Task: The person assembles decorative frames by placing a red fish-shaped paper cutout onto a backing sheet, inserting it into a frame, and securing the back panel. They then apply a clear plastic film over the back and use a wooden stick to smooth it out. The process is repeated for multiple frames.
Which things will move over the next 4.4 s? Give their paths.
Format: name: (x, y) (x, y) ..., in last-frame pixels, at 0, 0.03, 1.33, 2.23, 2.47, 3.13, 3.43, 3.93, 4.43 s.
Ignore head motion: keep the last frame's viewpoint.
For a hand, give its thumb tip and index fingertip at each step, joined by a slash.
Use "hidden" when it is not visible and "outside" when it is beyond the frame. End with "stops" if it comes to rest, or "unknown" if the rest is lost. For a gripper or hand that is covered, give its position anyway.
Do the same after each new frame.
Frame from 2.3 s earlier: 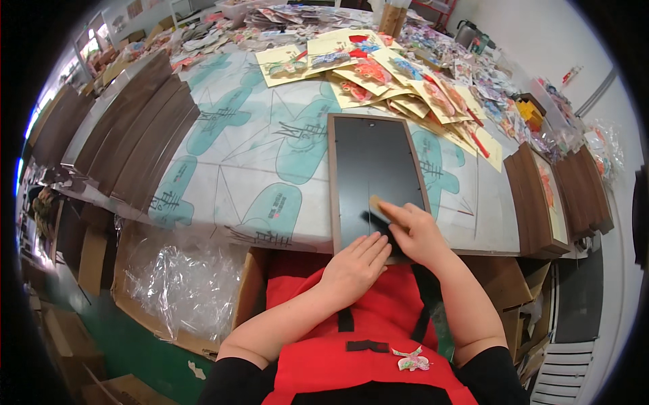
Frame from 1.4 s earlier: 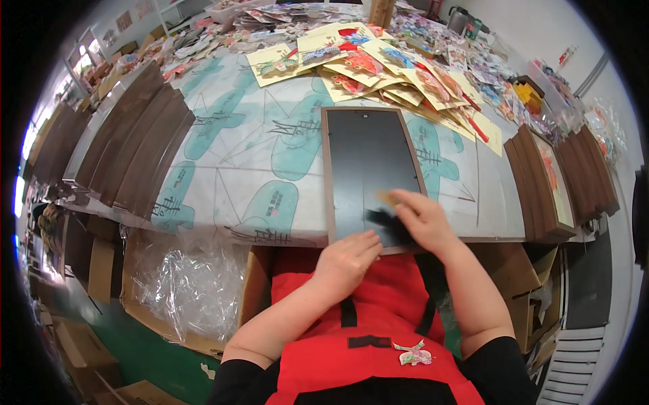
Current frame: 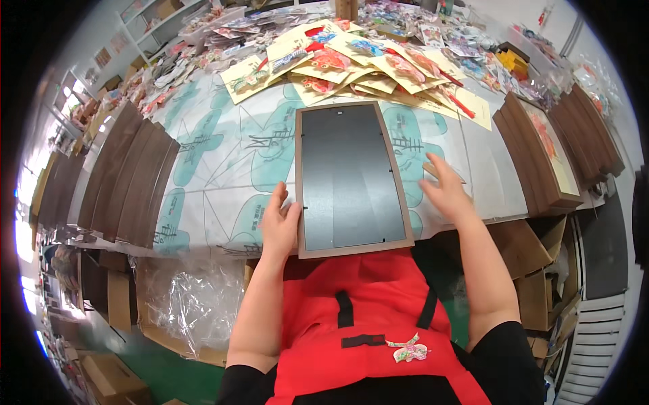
brown picture frame with red fish artwork: (351, 176) (350, 176) (353, 196) (354, 195) (347, 195) (419, 147) (393, 171) (402, 166) (436, 148)
left hand: (297, 205)/(285, 183) (296, 205)/(284, 183) (316, 241)/(304, 210) (319, 240)/(302, 212) (316, 256)/(305, 239) (329, 195)/(307, 157) (356, 127)/(318, 89) (422, 280)/(447, 243) (434, 279)/(456, 234)
right hand: (420, 187)/(427, 160) (414, 191)/(422, 156) (400, 187)/(398, 169) (396, 184)/(396, 170) (392, 224)/(399, 188) (481, 221)/(467, 187) (456, 259)/(445, 216) (468, 243)/(449, 207) (482, 230)/(472, 199)

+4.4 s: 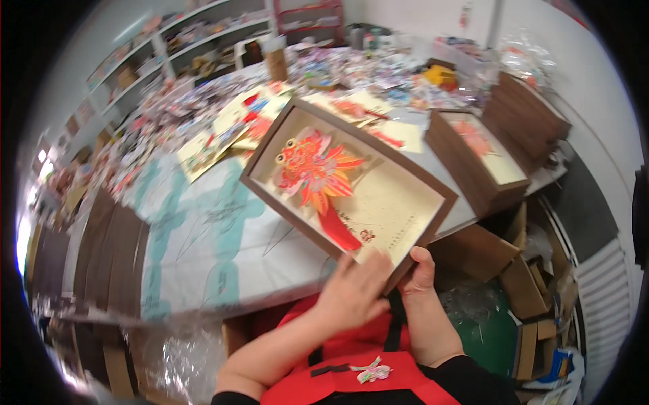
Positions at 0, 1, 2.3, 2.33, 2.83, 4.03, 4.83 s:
brown picture frame with red fish artwork: (350, 192) (484, 140) stops
empty brown picture frame: (85, 241) (85, 241) (85, 241) (85, 241) (84, 239) (221, 230) (293, 245)
long thin metal blade: (421, 190) (421, 190) (421, 190) (421, 190) (421, 190) (421, 190) (407, 191)
clear plastic film wrap: hidden hidden (73, 246) (73, 246) (77, 242) (222, 229) (286, 246)
left hand: (382, 306)/(387, 262) (228, 305)/(224, 289) (141, 298)/(120, 288) (130, 300)/(108, 292) (102, 280)/(81, 263) (136, 255)/(145, 251) (221, 271)/(211, 255)
right hand: (414, 251)/(401, 225) (531, 166)/(518, 169) (495, 191)/(502, 196) (497, 195)/(503, 199) (476, 222)/(480, 217) (386, 229)/(388, 218) (427, 203)/(428, 201)

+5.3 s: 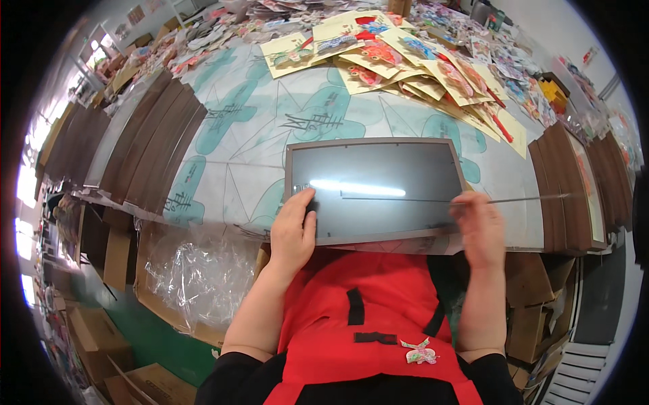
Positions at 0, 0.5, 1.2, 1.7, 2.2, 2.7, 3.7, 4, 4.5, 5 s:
empty brown picture frame: (375, 191) (369, 189) (373, 189) (379, 192) (389, 190) (389, 192) (380, 190) stops
long thin metal blade: (512, 199) (442, 194) (469, 218) (528, 218) (554, 221) (517, 197) stops
clear plastic film wrap: (375, 194) (369, 192) (373, 191) (379, 195) (388, 195) (388, 201) (387, 200) (389, 199) (390, 194) (391, 191)
left hand: (310, 213)/(311, 192) (316, 213)/(317, 193) (316, 212)/(318, 193) (314, 214)/(316, 194) (314, 215)/(317, 197) (356, 245)/(360, 228) (389, 240)/(392, 209) (391, 237)/(394, 207) (395, 222)/(403, 198) (409, 213)/(428, 192)
right hand: (482, 197)/(468, 198) (369, 219)/(365, 225) (363, 230)/(361, 227) (445, 223)/(441, 226) (504, 214)/(495, 219) (486, 220)/(490, 208) (438, 207)/(453, 189) (458, 203)/(467, 188) (457, 205)/(465, 188) (435, 197)/(459, 189)

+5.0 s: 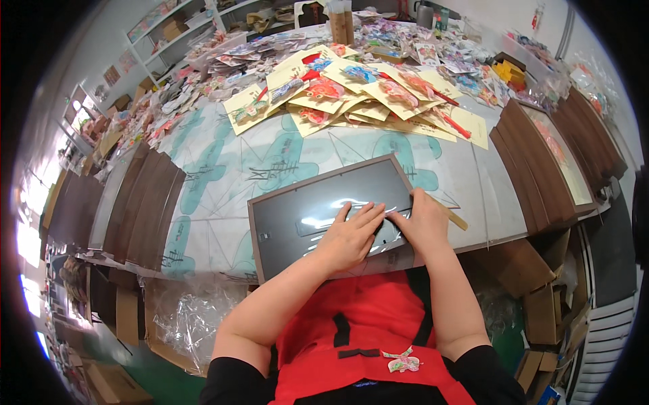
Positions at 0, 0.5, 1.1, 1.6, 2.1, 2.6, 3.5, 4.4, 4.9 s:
empty brown picture frame: (335, 219) (335, 218) (333, 221) (324, 232) (327, 233) (323, 240) (408, 127) (438, 106) (280, 212)
clear plastic film wrap: (345, 221) (345, 218) (239, 250) (255, 281) (248, 284) (259, 299) (391, 175) (206, 284) (197, 311)
left hand: (369, 236)/(382, 212) (364, 232)/(376, 205) (173, 270)/(159, 260) (281, 294)/(272, 273) (282, 308)/(277, 301) (298, 322)/(297, 319) (364, 209)/(373, 198) (201, 314)/(197, 309) (193, 304)/(180, 295)
right hand: (392, 215)/(414, 201) (413, 198)/(421, 198) (419, 196)/(415, 189) (359, 239)/(357, 221) (346, 254)/(343, 235) (344, 262)/(343, 237) (421, 213)/(434, 176) (482, 151)/(485, 134) (340, 242)/(312, 223)

